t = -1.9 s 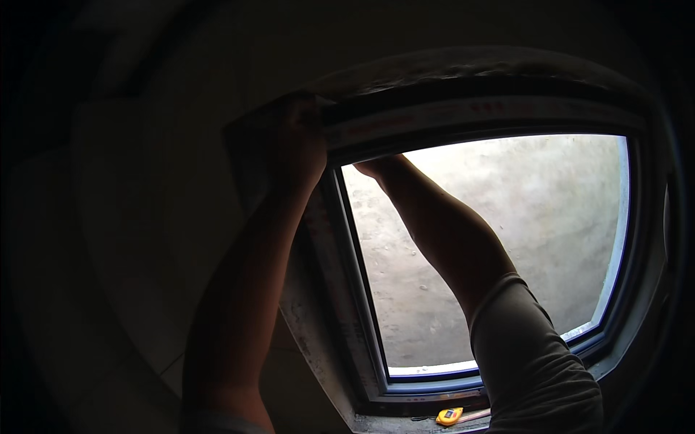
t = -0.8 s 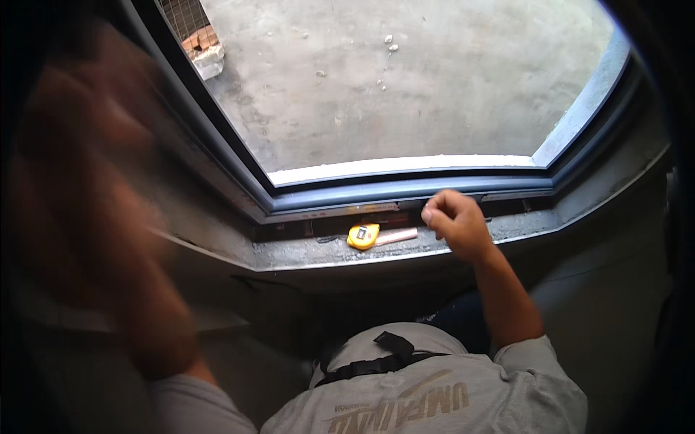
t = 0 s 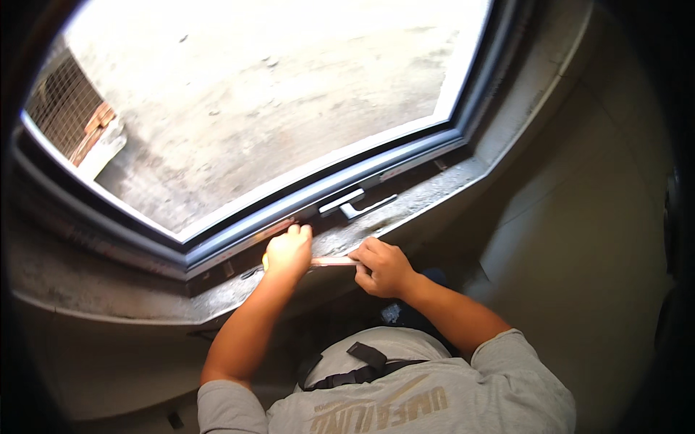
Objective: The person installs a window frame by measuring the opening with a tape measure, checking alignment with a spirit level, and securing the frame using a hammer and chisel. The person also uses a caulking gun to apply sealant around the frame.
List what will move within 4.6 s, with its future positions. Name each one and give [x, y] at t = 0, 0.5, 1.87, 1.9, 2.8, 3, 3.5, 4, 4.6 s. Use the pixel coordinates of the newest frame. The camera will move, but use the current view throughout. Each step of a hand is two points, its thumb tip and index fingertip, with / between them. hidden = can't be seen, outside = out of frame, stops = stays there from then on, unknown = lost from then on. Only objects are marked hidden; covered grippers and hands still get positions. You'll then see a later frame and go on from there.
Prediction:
plain wooden shim: [337, 261] [399, 266] [417, 301] [416, 302] [481, 331] [474, 339] [460, 323] [373, 303] [312, 312]
reddish wooden shim: hidden hidden [387, 261] [388, 262] hidden hidden [372, 275] [346, 306] [303, 316]
left hand: [304, 240]/[302, 236] [305, 242]/[306, 234] [380, 249]/[387, 237] [382, 251]/[388, 238] [381, 212]/[382, 205] [390, 214]/[393, 204] [378, 249]/[384, 233] [366, 316]/[363, 294] [322, 316]/[314, 305]
right hand: [361, 266]/[354, 256] [408, 280]/[404, 270] [400, 287]/[398, 283] [400, 287]/[400, 284] [431, 285]/[437, 284] [432, 290]/[437, 286] [434, 297]/[432, 287] [368, 295]/[364, 281] [364, 203]/[369, 207]

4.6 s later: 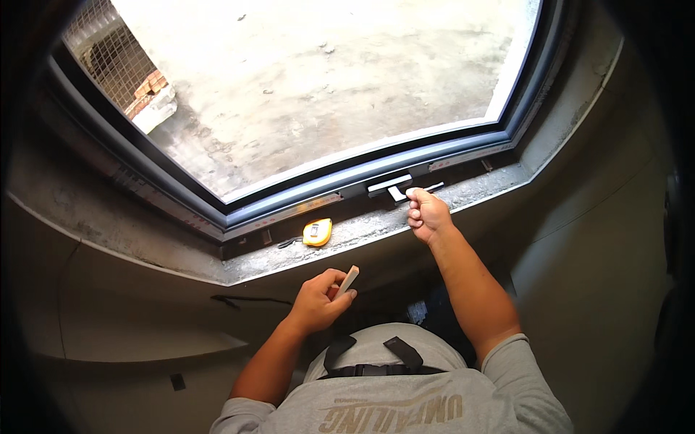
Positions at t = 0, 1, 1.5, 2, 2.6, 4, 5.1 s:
plain wooden shim: [346, 282] [332, 290] [333, 276] [334, 279] [349, 273] [303, 291] [343, 298]
reddish wooden shim: [333, 292] [320, 300] hidden hidden hidden hidden hidden
dark window sash with handle: [386, 176] [387, 188] [399, 184] [385, 193] [380, 207] [421, 207] [389, 195]
left hand: [352, 294]/[346, 283] [338, 301]/[332, 293] [337, 288]/[330, 281] [340, 290]/[333, 281] [351, 284]/[346, 276] [304, 300]/[297, 292] [346, 308]/[340, 299]
right hand: [409, 190]/[414, 195] [390, 203]/[397, 199] [394, 208]/[404, 207] [394, 216]/[406, 220] [417, 213]/[421, 213] [385, 230]/[393, 215] [407, 226]/[414, 218]

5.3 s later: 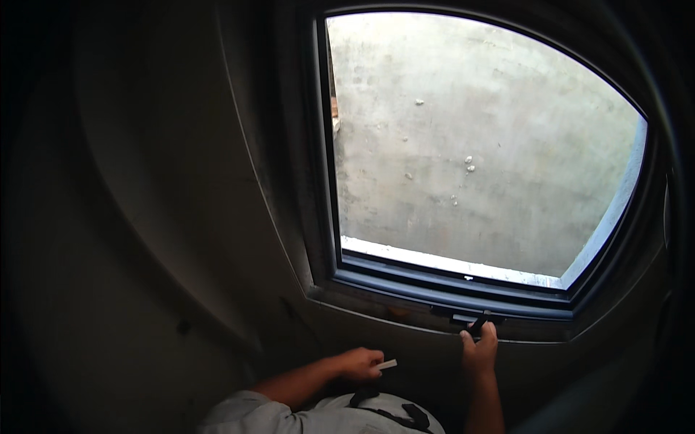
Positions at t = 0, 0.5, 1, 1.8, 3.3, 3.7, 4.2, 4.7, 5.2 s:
plain wooden shim: [386, 366] [401, 270] [432, 272] [434, 256] [425, 244] [384, 292] [356, 302] stops
dark window sash with handle: [462, 307] [461, 308] [463, 309] [465, 292] [467, 292] [468, 288] [468, 288] [468, 288] [453, 285]
left hand: [379, 375]/[379, 366] [392, 278]/[386, 273] [422, 284]/[416, 272] [421, 268]/[422, 264] [421, 259]/[414, 247] [386, 299]/[377, 295] [361, 306]/[352, 302] stops
right hand: [467, 333]/[473, 328] [470, 339]/[484, 324] [467, 338]/[493, 303] [468, 315]/[486, 299] [478, 329]/[468, 337] [498, 315]/[493, 318] [420, 173]/[412, 173] [391, 98]/[383, 102] [360, 113]/[345, 111]

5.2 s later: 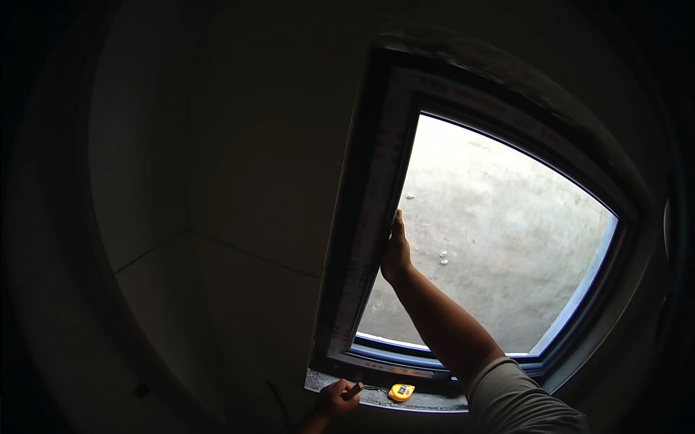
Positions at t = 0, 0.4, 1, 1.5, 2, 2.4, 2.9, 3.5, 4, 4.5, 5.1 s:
plain wooden shim: [353, 391] [352, 390] [396, 404] [450, 409] [588, 286] [639, 237] [647, 222] [634, 193] [632, 188] hidden hidden
dark window sash with handle: [445, 368] [428, 370] [458, 373] stops
left hand: [360, 394]/[350, 391] [358, 394]/[349, 391] [397, 412]/[385, 405] [430, 426]/[424, 420] [462, 362]/[465, 357] [526, 244]/[527, 240] [575, 157]/[580, 158] [592, 171]/[601, 172] [592, 168]/[600, 169] [594, 170]/[603, 172] [596, 177]/[601, 175]
right hand: [400, 213]/[375, 205] [397, 215]/[367, 209] [395, 418]/[391, 406] [457, 405]/[453, 400] [602, 309]/[599, 303] [651, 252]/[648, 254] [659, 233]/[658, 237] [647, 200]/[645, 198] [633, 190]/[631, 191] [623, 185]/[624, 187] [625, 184]/[625, 189]

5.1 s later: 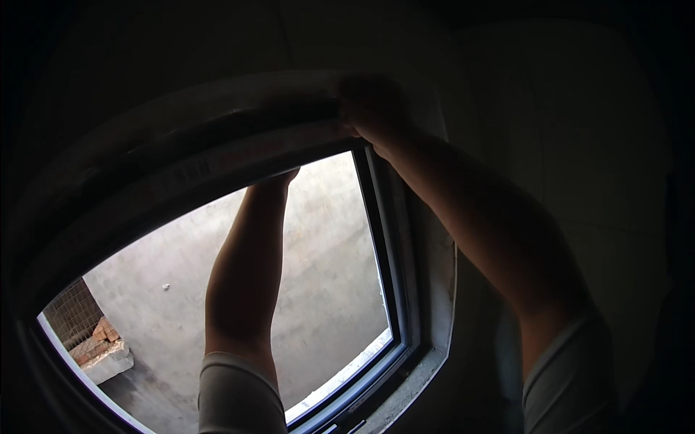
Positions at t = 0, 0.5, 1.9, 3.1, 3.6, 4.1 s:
yellow tape measure: outside outside outside hidden [514, 108] [499, 95]
left hand: [279, 128]/[291, 117] [338, 333]/[335, 323] outside outside outside outside
right hand: [330, 95]/[337, 101] [395, 382]/[408, 385] outside [499, 331]/[503, 328] [504, 96]/[509, 99] [491, 86]/[495, 85]

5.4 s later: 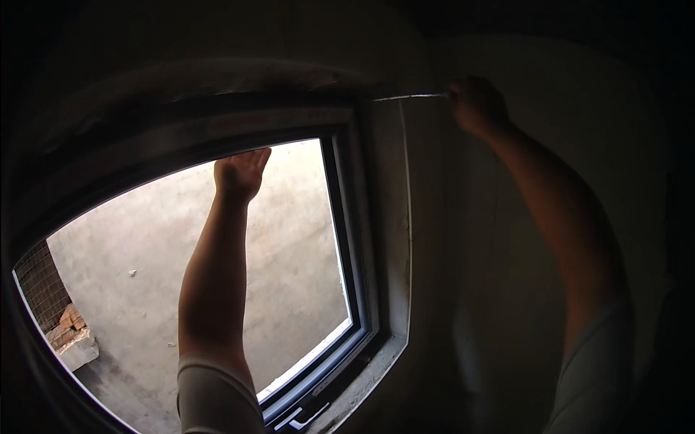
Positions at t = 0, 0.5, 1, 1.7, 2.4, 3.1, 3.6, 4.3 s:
yellow tape measure: [456, 100] [507, 155] outside outside outside outside outside outside
left hand: [232, 139]/[249, 131] [279, 127]/[286, 130] [312, 420]/[312, 416] outside outside outside outside outside
right hand: [449, 94]/[455, 96] [487, 135]/[493, 147] outside outside outside outside outside outside

